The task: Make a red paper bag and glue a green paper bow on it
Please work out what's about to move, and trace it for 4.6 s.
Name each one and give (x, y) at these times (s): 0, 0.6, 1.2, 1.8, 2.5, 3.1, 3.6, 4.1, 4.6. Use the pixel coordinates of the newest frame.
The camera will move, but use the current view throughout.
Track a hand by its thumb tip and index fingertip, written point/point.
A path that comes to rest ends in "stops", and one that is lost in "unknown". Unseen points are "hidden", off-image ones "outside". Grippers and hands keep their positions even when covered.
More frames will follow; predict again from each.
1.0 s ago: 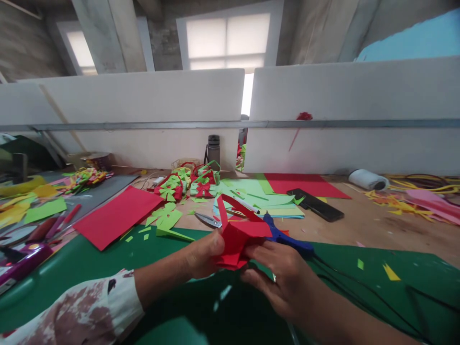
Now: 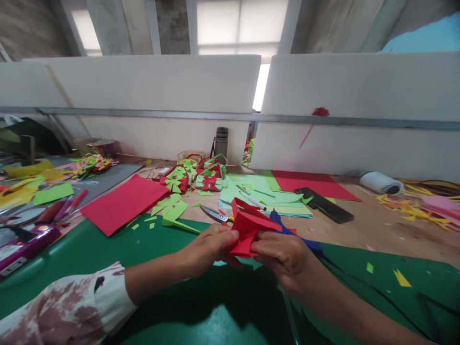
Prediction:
red paper bag: (249, 233) (250, 231) (243, 223) (243, 225) stops
left hand: (245, 232)/(252, 250) (248, 239)/(253, 256) (239, 227)/(232, 242) (239, 228)/(229, 249) (238, 229)/(226, 248) (237, 244)/(229, 254) (234, 242)/(232, 253) (238, 234)/(226, 250) (242, 245)/(230, 254)
right hand: (253, 254)/(246, 268) (245, 254)/(237, 262) (241, 241)/(232, 253) (242, 245)/(229, 251) (243, 248)/(233, 255) (243, 247)/(243, 258) (245, 245)/(241, 256) (247, 246)/(243, 259) (246, 246)/(248, 261)

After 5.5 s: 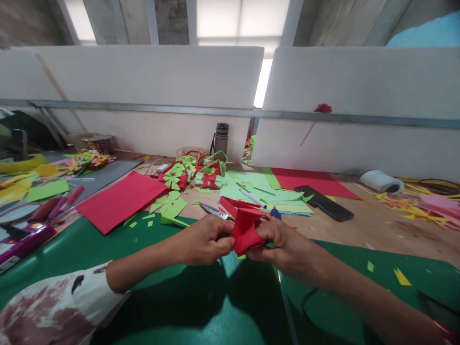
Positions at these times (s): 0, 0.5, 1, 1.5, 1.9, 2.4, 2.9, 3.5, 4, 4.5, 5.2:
red paper bag: (247, 230) (247, 229) (246, 230) (245, 230) (249, 232) (244, 229) (241, 223) (234, 218) (243, 225) (239, 232) (239, 238)
left hand: (237, 246)/(236, 257) (236, 243)/(240, 255) (233, 246)/(239, 256) (230, 245)/(236, 256) (244, 254)/(240, 257) (234, 248)/(233, 248) (239, 243)/(251, 228) (230, 231)/(226, 231) (247, 248)/(250, 239) (248, 255)/(248, 258) (244, 259)/(237, 268)
right hand: (244, 254)/(248, 266) (241, 250)/(241, 259) (242, 250)/(240, 260) (247, 239)/(254, 255) (248, 233)/(268, 253) (259, 238)/(246, 226) (255, 229)/(247, 229) (270, 224)/(270, 212) (256, 237)/(255, 236) (252, 239)/(257, 251) (250, 246)/(258, 266)

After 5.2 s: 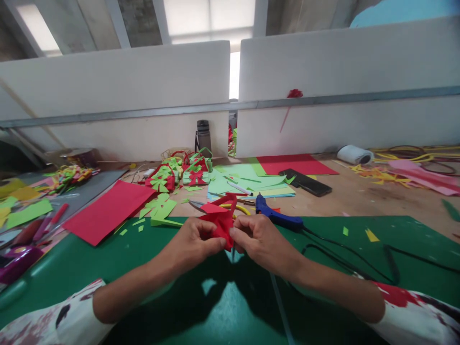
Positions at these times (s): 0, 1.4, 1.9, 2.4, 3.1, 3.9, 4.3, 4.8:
left hand: (227, 243)/(221, 252) (228, 246)/(224, 255) (227, 249)/(219, 256) (225, 241)/(225, 254) (218, 220)/(221, 233) unknown
right hand: (233, 231)/(240, 246) (234, 226)/(241, 242) (233, 229)/(240, 244) (233, 228)/(241, 244) (235, 226)/(242, 240) (241, 225)/(245, 234) (241, 229)/(239, 234) (237, 236)/(231, 239)

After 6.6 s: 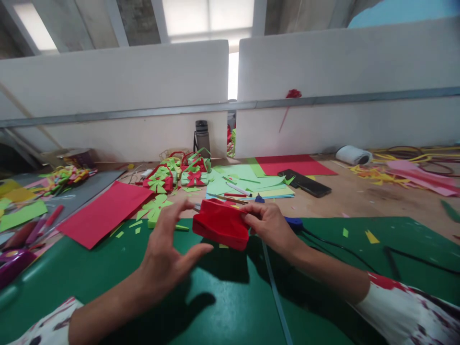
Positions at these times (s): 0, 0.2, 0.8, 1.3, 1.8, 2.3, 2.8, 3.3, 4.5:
red paper bag: (223, 225) (222, 217) (220, 242) (213, 232) (212, 242) (214, 243) (216, 248) (212, 230) (210, 226)
left hand: (211, 240)/(193, 200) (196, 212)/(200, 203) (204, 231)/(223, 228) (201, 219)/(217, 219) (201, 226)/(220, 225) (209, 240)/(221, 228) (209, 235)/(221, 231) (201, 219)/(207, 214) (214, 227)/(215, 229)
right hand: (241, 215)/(234, 218) (240, 209)/(237, 211) (234, 222)/(229, 225) (232, 239)/(231, 217) (235, 232)/(228, 215) (231, 236)/(222, 228) (228, 233)/(227, 231) (222, 231)/(216, 215) (226, 225)/(217, 211)

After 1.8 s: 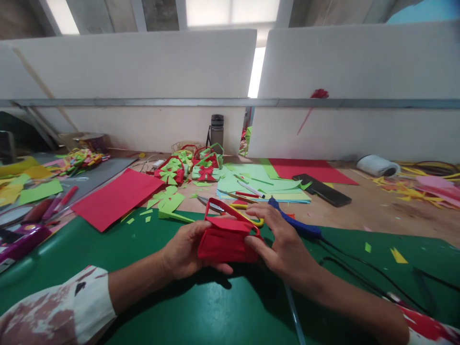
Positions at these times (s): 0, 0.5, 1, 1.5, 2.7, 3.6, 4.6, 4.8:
red paper bag: (227, 241) (230, 242) (231, 248) (226, 229) (224, 224) (214, 201) (201, 239) (208, 251)
left hand: (216, 223)/(236, 225) (225, 238)/(236, 227) (225, 233)/(236, 231) (218, 216)/(222, 211) (230, 226)/(229, 227) (202, 205)/(207, 198) (190, 251)/(199, 235) (197, 269)/(207, 247)
right hand: (251, 233)/(246, 214) (248, 237)/(239, 227) (244, 233)/(243, 232) (237, 231)/(231, 213) (242, 225)/(233, 209) (231, 234)/(236, 213) (239, 256)/(232, 252) (233, 249)/(228, 243)

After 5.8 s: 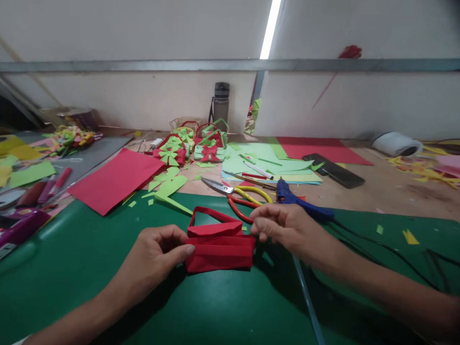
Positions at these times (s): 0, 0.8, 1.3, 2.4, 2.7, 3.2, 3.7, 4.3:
red paper bag: (219, 248) (217, 250) (219, 247) (213, 226) (213, 229) (218, 239) (229, 227) (230, 228)
left hand: (195, 246)/(189, 255) (202, 257)/(207, 244) (186, 224)/(186, 239) (182, 219)/(198, 215) (182, 221)/(196, 215) (194, 223)/(201, 215) (196, 210)/(192, 190) (235, 254)/(242, 257)
right hand: (251, 224)/(249, 227) (244, 265)/(235, 232) (245, 253)/(236, 239) (258, 248)/(275, 233) (267, 237)/(258, 224) (254, 253)/(245, 253) (259, 235)/(270, 249) (250, 239)/(265, 254)

